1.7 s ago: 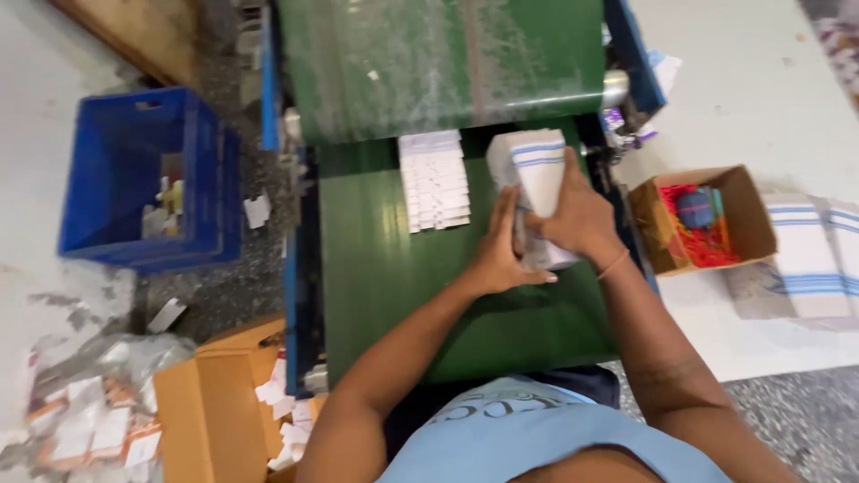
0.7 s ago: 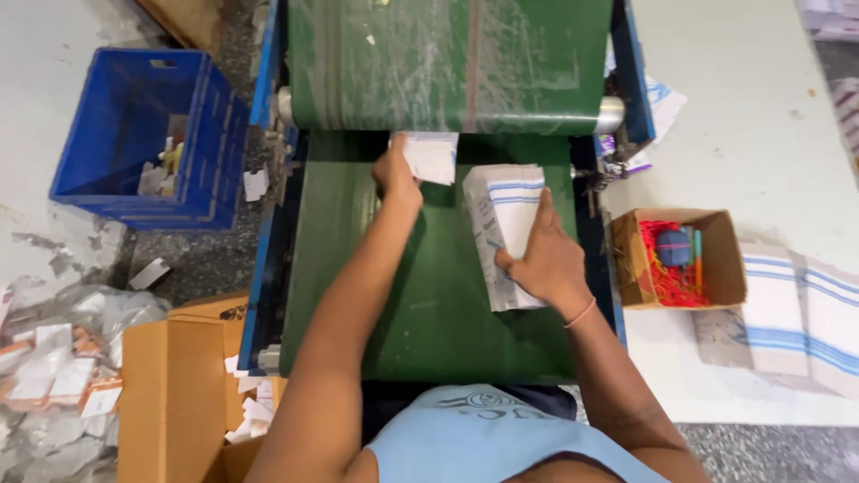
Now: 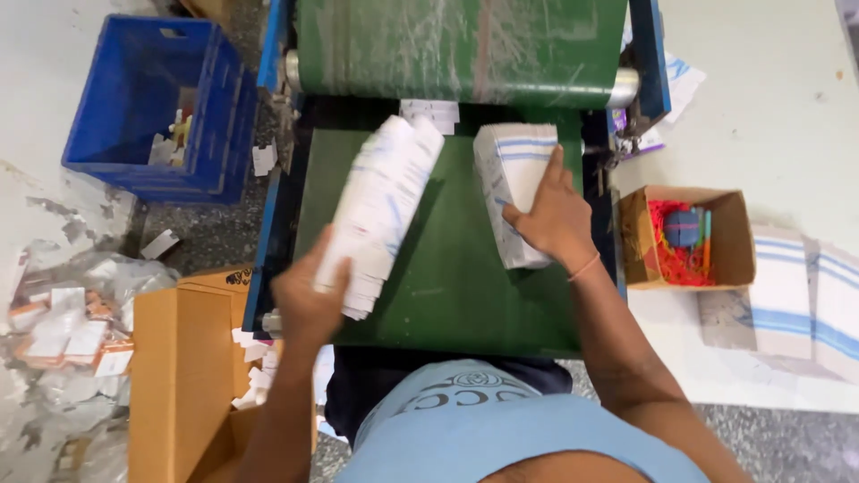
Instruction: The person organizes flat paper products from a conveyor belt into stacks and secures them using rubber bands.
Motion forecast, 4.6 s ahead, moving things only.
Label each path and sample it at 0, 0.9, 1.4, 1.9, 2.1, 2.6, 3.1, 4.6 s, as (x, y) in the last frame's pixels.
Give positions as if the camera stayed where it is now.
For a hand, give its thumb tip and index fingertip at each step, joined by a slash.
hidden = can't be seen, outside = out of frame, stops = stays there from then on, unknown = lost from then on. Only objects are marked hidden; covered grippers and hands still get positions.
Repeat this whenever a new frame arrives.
thick stack of flat white cartons with blue stripes: (519, 192) (527, 171) (522, 181) (517, 182) (511, 190) (496, 303) (552, 319) (610, 341)
left hand: (348, 259)/(329, 226) (516, 248)/(502, 150) (511, 262)/(504, 157) (506, 277)/(485, 173) (498, 256)/(484, 181) (484, 304)/(493, 287) (527, 286)/(537, 268) (590, 294)/(593, 288)
right hand: (507, 210)/(568, 148) (519, 255)/(535, 180) (530, 247)/(543, 169) (499, 203)/(572, 138) (506, 204)/(564, 147) (514, 320)/(515, 276) (554, 340)/(558, 301) (611, 382)/(602, 332)

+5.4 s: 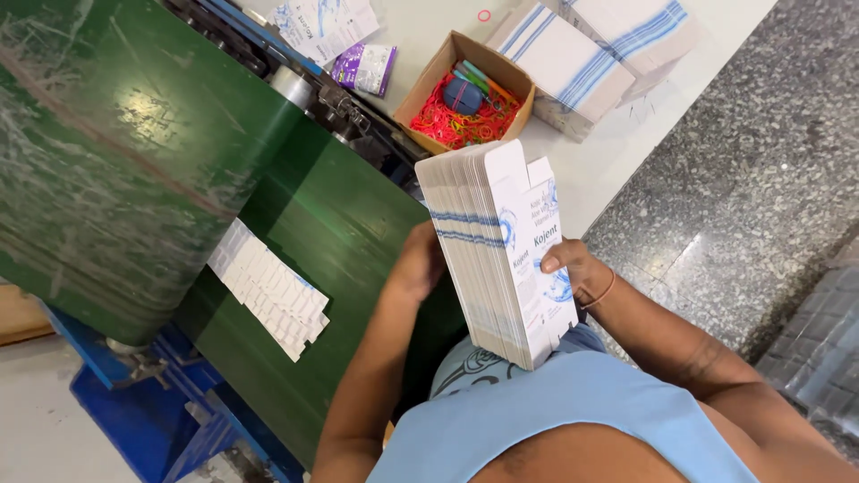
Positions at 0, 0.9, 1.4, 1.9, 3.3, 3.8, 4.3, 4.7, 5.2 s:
thick stack of flat white cartons with blue stripes: (501, 252) (475, 161) (483, 130) (647, 9) outside outside hidden hidden hidden
overlapping row of flat white cartons: (268, 287) (268, 287) (268, 287) (268, 287) (268, 287) (268, 287) (272, 325) (245, 315) (246, 305)
left hand: (440, 226)/(457, 223) (442, 271)/(421, 236) (449, 251)/(447, 245) (475, 277)/(473, 272) (475, 292)/(477, 285) (313, 371)/(271, 370) (269, 320)/(266, 306) (248, 300)/(223, 300) (248, 295)/(224, 293)
right hand: (549, 265)/(500, 235) (492, 172)/(466, 159) (488, 155)/(501, 118) outside (520, 87)/(548, 29) (348, 340)/(344, 291) (293, 323)/(285, 269) (244, 304)/(231, 267) (249, 299)/(241, 267)

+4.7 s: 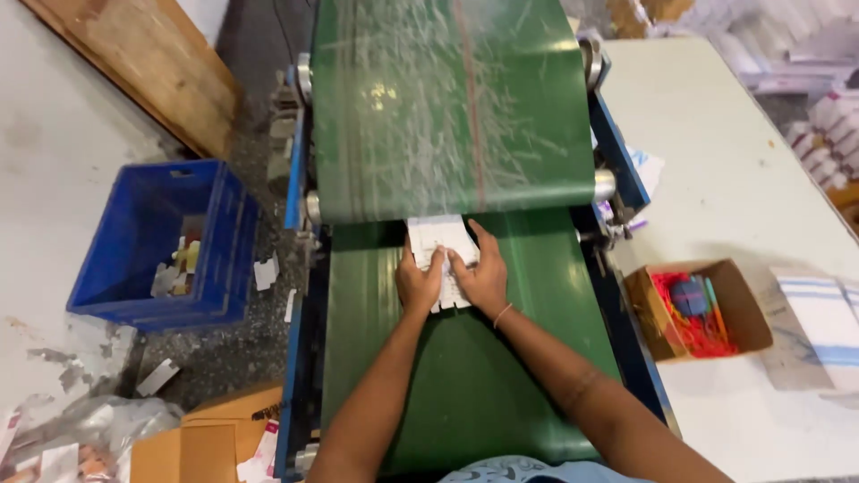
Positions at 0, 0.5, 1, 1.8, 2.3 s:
right hand: (451, 252)/(473, 222) (458, 252)/(474, 228) (458, 255)/(472, 230) (457, 265)/(472, 240) (456, 267)/(472, 243)

